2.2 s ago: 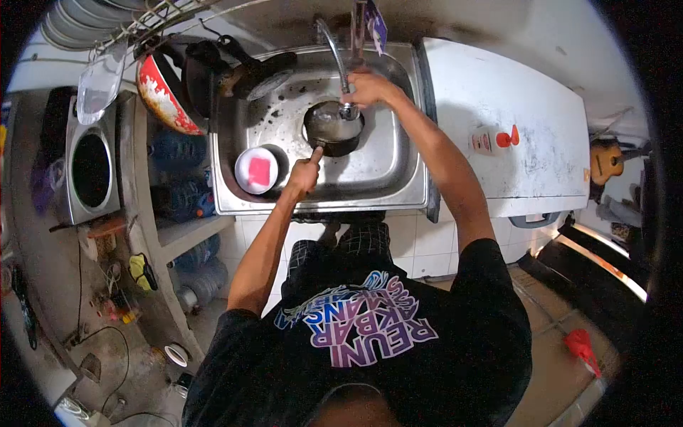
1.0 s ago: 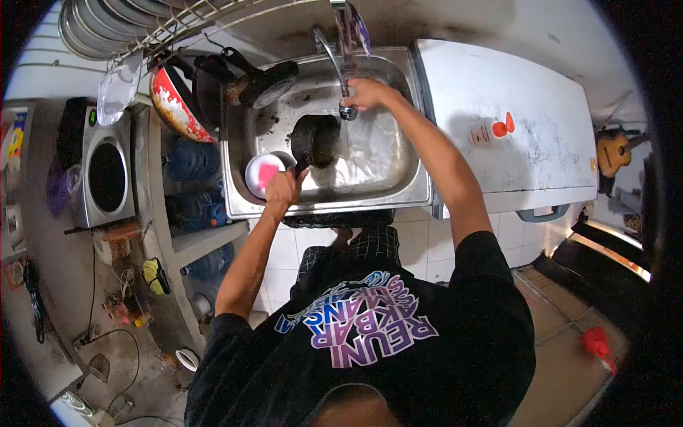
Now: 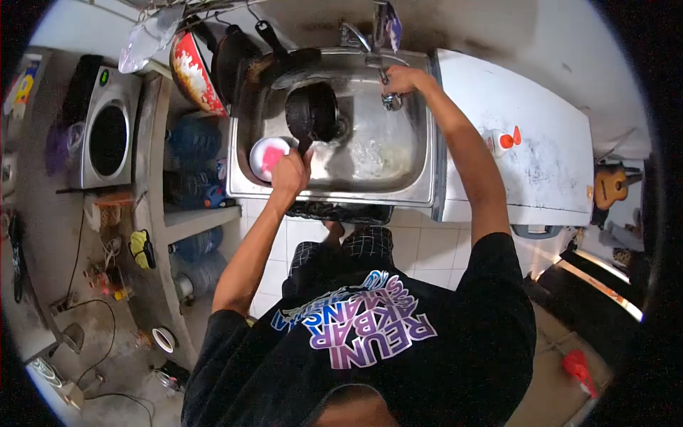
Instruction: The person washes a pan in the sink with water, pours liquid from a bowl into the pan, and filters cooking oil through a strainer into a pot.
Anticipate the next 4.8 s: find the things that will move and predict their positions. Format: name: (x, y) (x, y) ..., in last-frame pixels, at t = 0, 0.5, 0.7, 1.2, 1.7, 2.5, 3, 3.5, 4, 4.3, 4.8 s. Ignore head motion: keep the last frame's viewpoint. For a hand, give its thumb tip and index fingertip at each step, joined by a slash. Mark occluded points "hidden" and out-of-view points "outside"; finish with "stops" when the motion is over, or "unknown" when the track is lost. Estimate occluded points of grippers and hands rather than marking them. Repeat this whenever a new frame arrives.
small black saucepan: (312, 112) (345, 137) (354, 139) (362, 137) (356, 119) (361, 131) (350, 134) (322, 133) (316, 130) (310, 137) (327, 139)
flexible chrome faucet spout: (379, 66) (357, 67) (357, 67) (358, 65) (362, 66) (355, 62) (366, 59) (367, 58) (365, 64) (364, 54) (364, 54)
left hand: (311, 153)/(295, 160) (336, 153)/(324, 175) (339, 156)/(333, 176) (342, 158)/(336, 180) (345, 149)/(336, 170) (343, 154)/(340, 179) (344, 155)/(326, 171) (317, 168)/(300, 171) (292, 174)/(288, 173) (302, 176)/(286, 180) (311, 194)/(307, 206)
right hand: (385, 91)/(389, 84) (351, 98)/(352, 94) (349, 97)/(351, 93) (354, 96)/(355, 89) (360, 100)/(361, 96) (351, 93)/(354, 87) (369, 94)/(370, 84) (374, 94)/(382, 85) (378, 99)/(384, 92) (373, 108)/(382, 99) (378, 101)/(389, 93)

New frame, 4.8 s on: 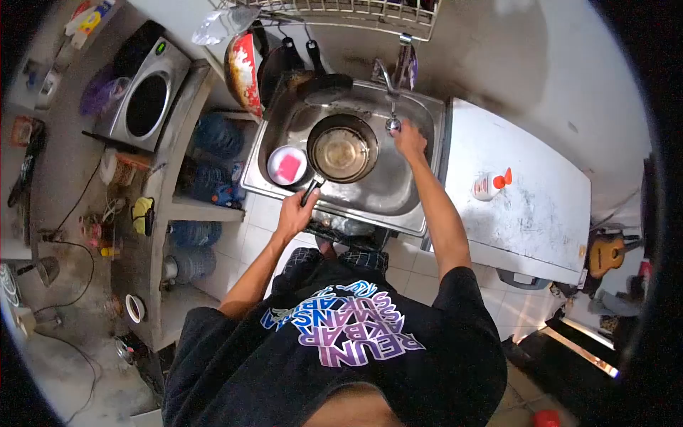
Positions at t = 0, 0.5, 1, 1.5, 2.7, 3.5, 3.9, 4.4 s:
small black saucepan: (341, 149) (332, 157) (324, 161) (303, 162) (231, 152) (268, 169) (306, 149) (332, 152)
white paper tissue: hidden hidden hidden (60, 41) (71, 29) (89, 87) (298, 117) (331, 149)
left hand: (317, 191)/(310, 203) (311, 195)/(304, 197) (302, 178)/(305, 201) (285, 172)/(297, 181) (218, 164)/(231, 178) (236, 182)/(250, 192) (273, 172)/(275, 186) (302, 174)/(289, 182)
right hand: (392, 131)/(402, 127) (394, 133)/(405, 120) (264, 138)/(270, 124) (73, 41)/(81, 24) (70, 28)/(71, 17) (105, 85)/(107, 69) (311, 137)/(308, 115) (336, 158)/(332, 150)

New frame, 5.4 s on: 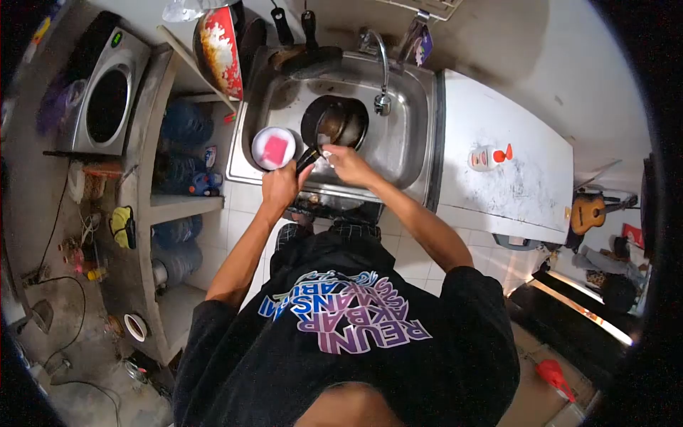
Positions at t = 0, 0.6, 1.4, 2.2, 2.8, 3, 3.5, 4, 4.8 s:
small black saucepan: (335, 125) (345, 138) (339, 130) (348, 140) (348, 154) (346, 146) (350, 141) (329, 137) (327, 130)
white paper tissue: (324, 146) (346, 158) (317, 152) (354, 133) (343, 176) (349, 142) (359, 147) (364, 112) (358, 131)
left hand: (312, 169)/(292, 175) (324, 177)/(303, 183) (310, 173)/(306, 194) (312, 173)/(296, 181) (313, 169)/(287, 175) (303, 165)/(287, 177) (314, 159)/(289, 165) (307, 174)/(289, 182) (309, 174)/(296, 181)
right hand: (333, 158)/(323, 152) (346, 160)/(338, 153) (324, 156)/(319, 152) (346, 157)/(351, 159) (351, 179)/(346, 176) (359, 159)/(351, 153) (370, 161)/(367, 161) (367, 127)/(361, 113) (369, 137)/(362, 126)

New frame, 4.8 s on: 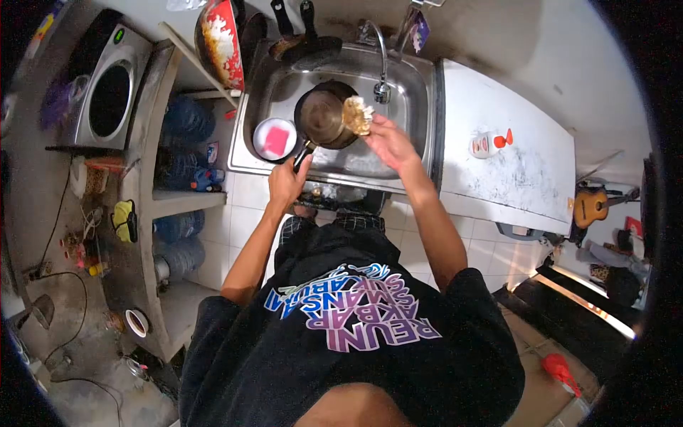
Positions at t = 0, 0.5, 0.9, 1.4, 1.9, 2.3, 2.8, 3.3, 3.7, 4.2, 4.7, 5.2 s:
small black saucepan: (328, 115) (344, 120) (341, 113) (352, 122) (365, 138) (365, 137) (364, 105) (354, 102) (366, 108) (357, 116) (364, 125) (366, 133)
white paper tissue: (357, 115) (322, 113) (342, 116) (334, 143) (382, 119) (365, 106) (370, 116) (387, 101) (357, 127) (369, 110) (358, 147) (366, 136)
left hand: (310, 159)/(297, 168) (324, 169)/(316, 181) (314, 160)/(309, 165) (327, 171)/(313, 172) (339, 173)/(322, 185) (328, 141)/(300, 156) (332, 127)/(301, 127) (331, 139)/(308, 145) (336, 142)/(312, 147) (333, 156)/(317, 170) (331, 158)/(311, 167) (337, 165)/(314, 170)
right hand: (369, 121)/(362, 111) (329, 115)/(327, 104) (349, 143)/(348, 142) (331, 142)/(329, 143) (392, 120)/(387, 115) (381, 131)/(370, 122) (375, 133)/(369, 130) (391, 119)/(381, 107) (361, 144)/(353, 131) (373, 119)/(371, 104) (360, 152)/(360, 154) (363, 152)/(362, 152)

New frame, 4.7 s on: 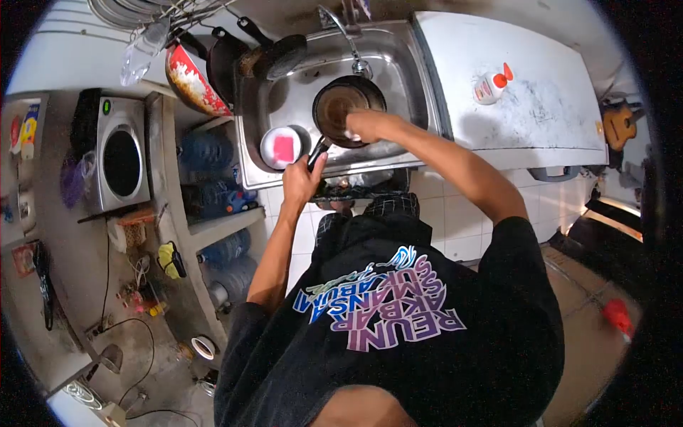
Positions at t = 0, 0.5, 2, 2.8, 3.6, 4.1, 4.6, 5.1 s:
small black saucepan: (348, 111) (352, 118) (341, 135) (343, 125) (257, 174) (290, 158) (333, 108) (347, 87)
white paper tissue: (352, 133) (359, 119) (333, 113) (341, 135) (373, 174) hidden hidden hidden
left hand: (325, 155)/(310, 169) (333, 160)/(314, 171) (309, 165)/(296, 185) (336, 173)/(321, 179) (268, 222)/(275, 239) (291, 214)/(304, 230) (335, 132)/(339, 151) (346, 121)/(354, 142)
right hand: (355, 139)/(356, 140) (360, 136)/(360, 136) (342, 131)/(345, 128) (338, 136)/(332, 132) (377, 189)/(376, 186) (379, 82)/(380, 75) (348, 67)/(354, 65) (344, 72)/(351, 71)

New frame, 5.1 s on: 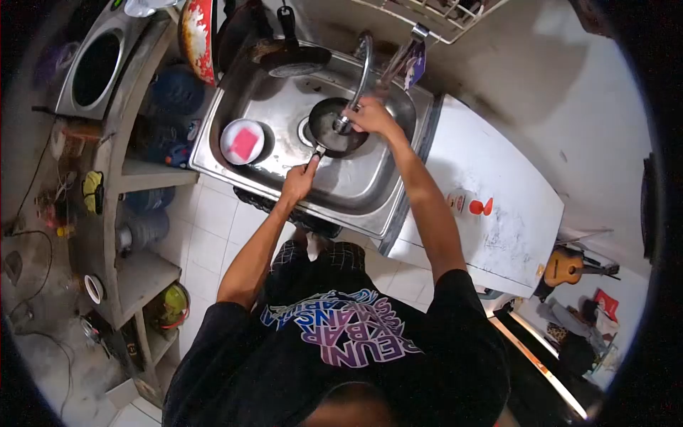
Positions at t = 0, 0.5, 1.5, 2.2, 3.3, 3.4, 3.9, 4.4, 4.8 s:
small black saucepan: (337, 127) (335, 137) (323, 131) (330, 133) (326, 127) (327, 127) (333, 136) (307, 135) (297, 112)
left hand: (316, 160)/(312, 180) (310, 157)/(307, 183) (307, 157)/(296, 173) (308, 167)/(300, 182) (305, 156)/(297, 174) (306, 156)/(298, 175) (308, 161)/(298, 180) (292, 148)/(281, 168) (290, 114)/(281, 133)
right hand: (344, 114)/(351, 115) (327, 103)/(329, 101) (344, 109)/(350, 110) (328, 114)/(336, 110) (339, 119)/(348, 105) (345, 117)/(355, 104) (322, 111)/(334, 106) (357, 120)/(369, 110) (357, 119)/(369, 109)

